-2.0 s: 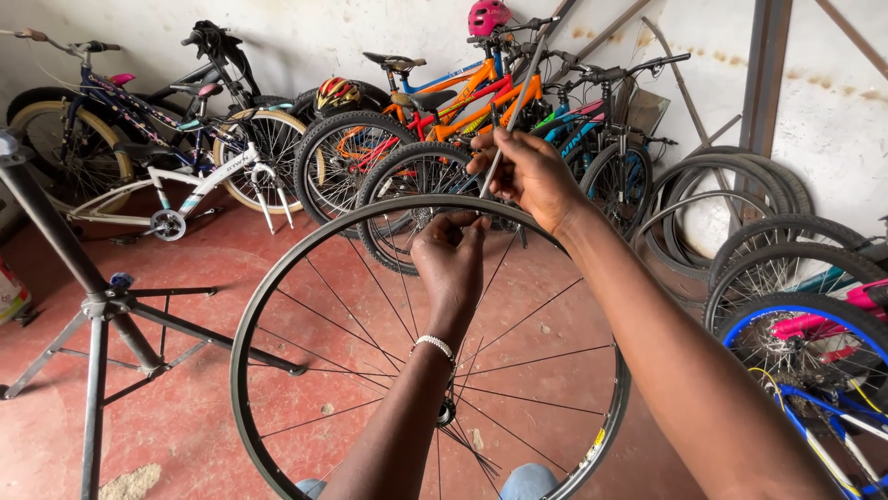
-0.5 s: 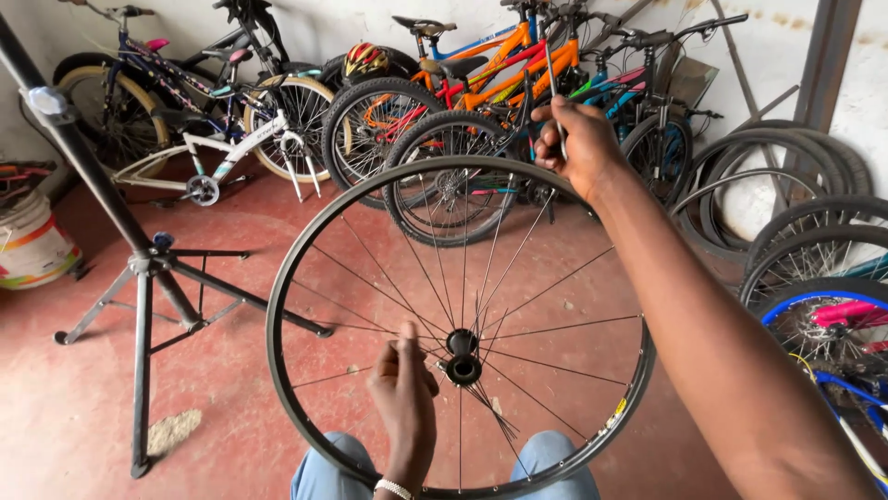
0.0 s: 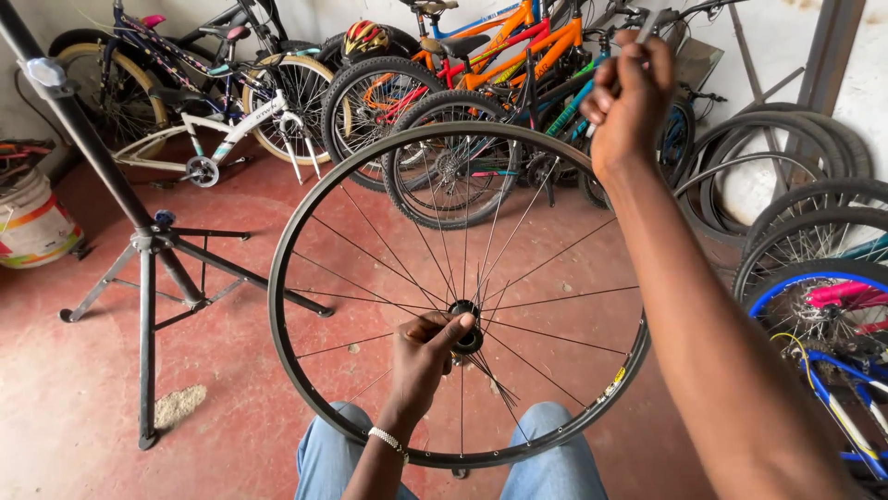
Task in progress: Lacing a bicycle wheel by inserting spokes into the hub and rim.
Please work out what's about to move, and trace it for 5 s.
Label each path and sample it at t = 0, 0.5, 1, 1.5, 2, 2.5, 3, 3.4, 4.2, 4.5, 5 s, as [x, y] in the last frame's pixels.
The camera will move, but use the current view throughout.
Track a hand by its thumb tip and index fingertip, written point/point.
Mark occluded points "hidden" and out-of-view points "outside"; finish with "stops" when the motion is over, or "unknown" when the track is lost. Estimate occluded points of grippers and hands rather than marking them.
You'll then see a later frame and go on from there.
bicycle wheel with black rim and spokes: [459, 303] [463, 304] [463, 304] [463, 302] [463, 307] [451, 308] [454, 309] [453, 322] [464, 326] stops
thin metal screwdriver tool: [624, 67] [521, 280] [512, 281] [503, 275] [538, 280] [559, 314] [551, 285] [543, 260] [521, 259] stops
left hand: [466, 319]/[463, 334] [464, 314]/[464, 327] [457, 316]/[458, 328] [461, 318]/[466, 327] [459, 314]/[464, 325] [449, 314]/[454, 333] [453, 319]/[468, 321] [445, 321]/[453, 333] [439, 328]/[458, 337] [444, 333]/[457, 339] [445, 333]/[460, 342]
right hand: [630, 48]/[619, 38] [489, 308]/[491, 330] [479, 314]/[487, 325] [481, 311]/[487, 325] [493, 299]/[499, 298] [512, 312]/[506, 305] [505, 292]/[494, 283] [503, 278]/[493, 270] [481, 283]/[470, 277] stops

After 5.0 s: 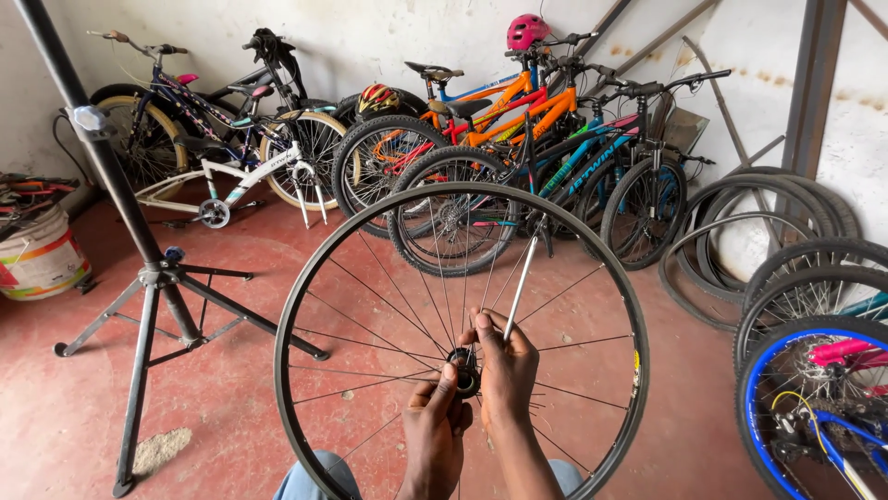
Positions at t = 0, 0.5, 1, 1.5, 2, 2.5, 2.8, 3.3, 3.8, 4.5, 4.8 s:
thin metal screwdriver tool: [518, 299] [519, 296] [511, 297] [495, 306] [504, 304] [513, 303] [514, 287] [437, 304] [430, 308] [522, 281] [598, 171]
handful of small spoke nipples: hidden hidden [425, 360] [420, 363] [431, 358] [440, 353] [446, 350] hidden hidden hidden hidden
left hand: [442, 370]/[457, 380] [445, 375]/[459, 382] [386, 330]/[421, 308] [386, 330]/[415, 322] [424, 315]/[452, 317] [411, 283]/[480, 313] [413, 293]/[480, 315] [412, 286]/[478, 308] [431, 291]/[484, 306] [439, 307]/[470, 314] [458, 310]/[482, 319]
right hand: [479, 319]/[468, 315] [481, 318]/[471, 311] [488, 327]/[473, 334] [478, 348]/[484, 339] [481, 345]/[477, 322] [485, 337]/[491, 331] [496, 332]/[499, 327] [443, 352]/[445, 343] [447, 346]/[453, 339] [526, 286]/[519, 288] [578, 182]/[566, 184]

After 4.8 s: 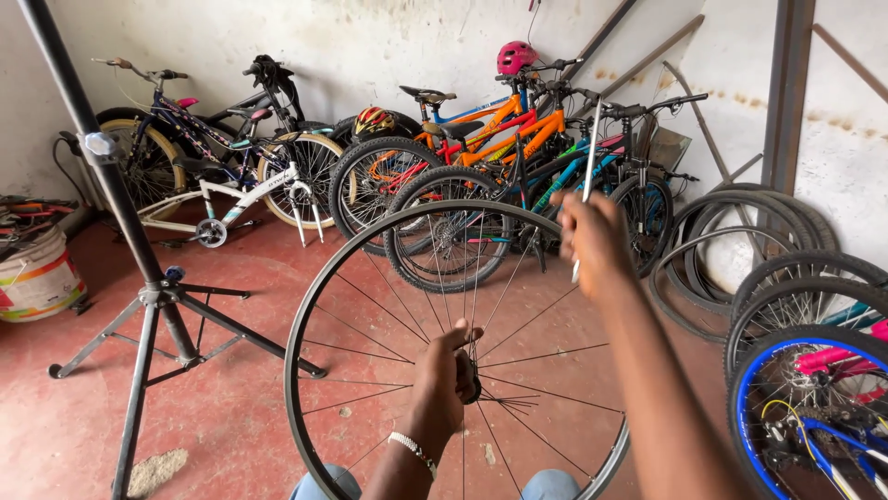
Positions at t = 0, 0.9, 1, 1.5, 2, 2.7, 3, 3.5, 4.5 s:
thin metal screwdriver tool: [587, 190] [489, 194] [489, 192] [496, 196] [502, 192] [504, 184] [502, 180] [511, 155] [514, 173]
left hand: [458, 324]/[481, 332] [466, 334]/[466, 344] [440, 320]/[427, 322] [485, 311]/[483, 320] [477, 353]/[470, 358] [481, 340]/[478, 338] [503, 302]/[496, 311] [510, 229]/[516, 220] [497, 232]/[503, 219]
right hand: [569, 201]/[558, 202] [510, 210]/[497, 222] [510, 208]/[497, 220] [515, 213]/[504, 222] [514, 211]/[510, 211] [509, 208]/[510, 210] [508, 206]/[507, 207] [515, 196]/[508, 188] [519, 207]/[508, 203]

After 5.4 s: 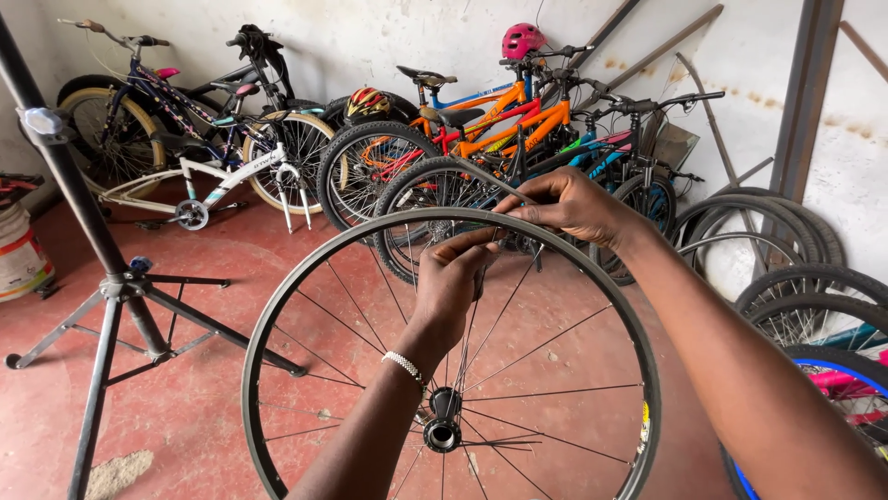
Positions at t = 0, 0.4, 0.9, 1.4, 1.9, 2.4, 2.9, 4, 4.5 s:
thin metal screwdriver tool: [501, 186] [503, 187] [501, 187] [506, 190] [509, 177] [513, 193] [511, 196] [515, 194] [520, 176]
left hand: [490, 252]/[499, 233] [491, 253]/[499, 236] [491, 252]/[501, 236] [495, 252]/[501, 234] [493, 254]/[501, 233] [488, 273]/[509, 251] [489, 273]/[508, 249] [496, 269]/[506, 240] [505, 236]/[508, 238]
right hand: [512, 217]/[500, 210] [507, 218]/[498, 208] [510, 213]/[500, 212] [516, 216]/[511, 213] [521, 213]/[512, 219] [516, 240]/[510, 223] [515, 238]/[512, 225] [513, 240]/[513, 227] [518, 210]/[511, 221]

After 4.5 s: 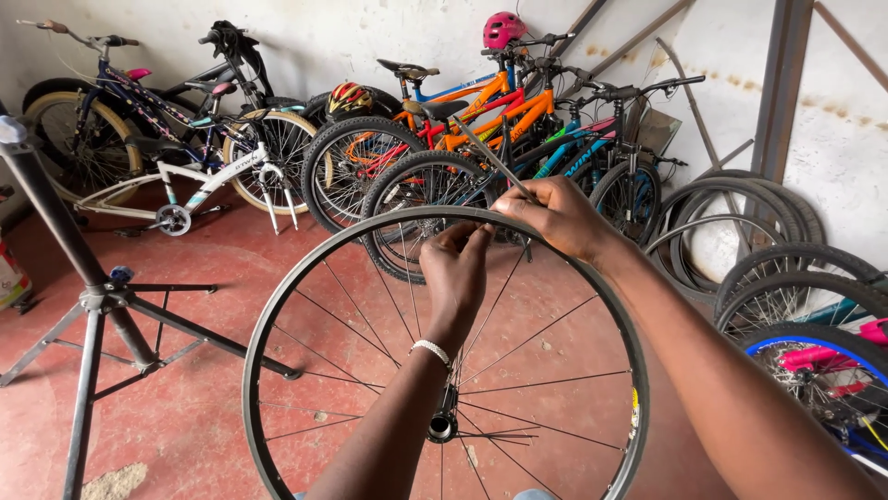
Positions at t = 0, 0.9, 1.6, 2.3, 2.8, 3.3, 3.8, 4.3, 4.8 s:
thin metal screwdriver tool: [501, 168] [544, 153] [519, 130] [517, 123] [516, 118] [507, 120] [504, 129] stops
right hand: [501, 202]/[494, 214] [541, 124]/[530, 156] [509, 126]/[498, 162] [501, 141]/[495, 176] [495, 143]/[491, 177] [489, 142]/[487, 177] [489, 156]/[482, 179] [487, 154]/[481, 184] [491, 156]/[484, 177]

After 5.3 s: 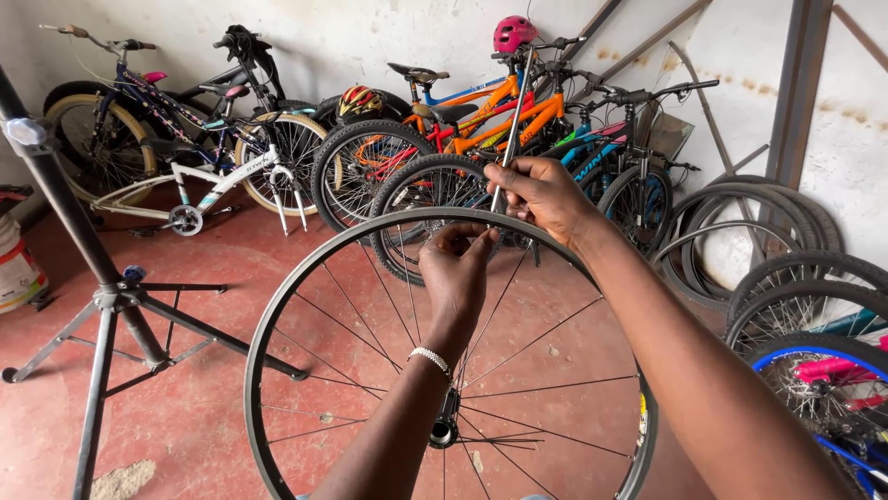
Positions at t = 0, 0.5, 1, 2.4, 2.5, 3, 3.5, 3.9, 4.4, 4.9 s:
thin metal screwdriver tool: [512, 133] [512, 129] [515, 136] [528, 134] [525, 134] [531, 136] [529, 137] [530, 131] [532, 128] [518, 137]
left hand: [498, 235]/[491, 232] [498, 235]/[491, 235] [467, 146]/[456, 168] [513, 154]/[514, 158] [512, 152]/[514, 156] [509, 157]/[514, 158] [517, 151]/[514, 157] stops
right hand: [492, 168]/[501, 190] [496, 165]/[498, 180] [491, 164]/[499, 189] [502, 173]/[521, 187] [511, 169]/[525, 185] [514, 161]/[525, 183] [499, 168]/[521, 185] [508, 171]/[526, 185] [507, 168]/[526, 184] [490, 188]/[514, 197]

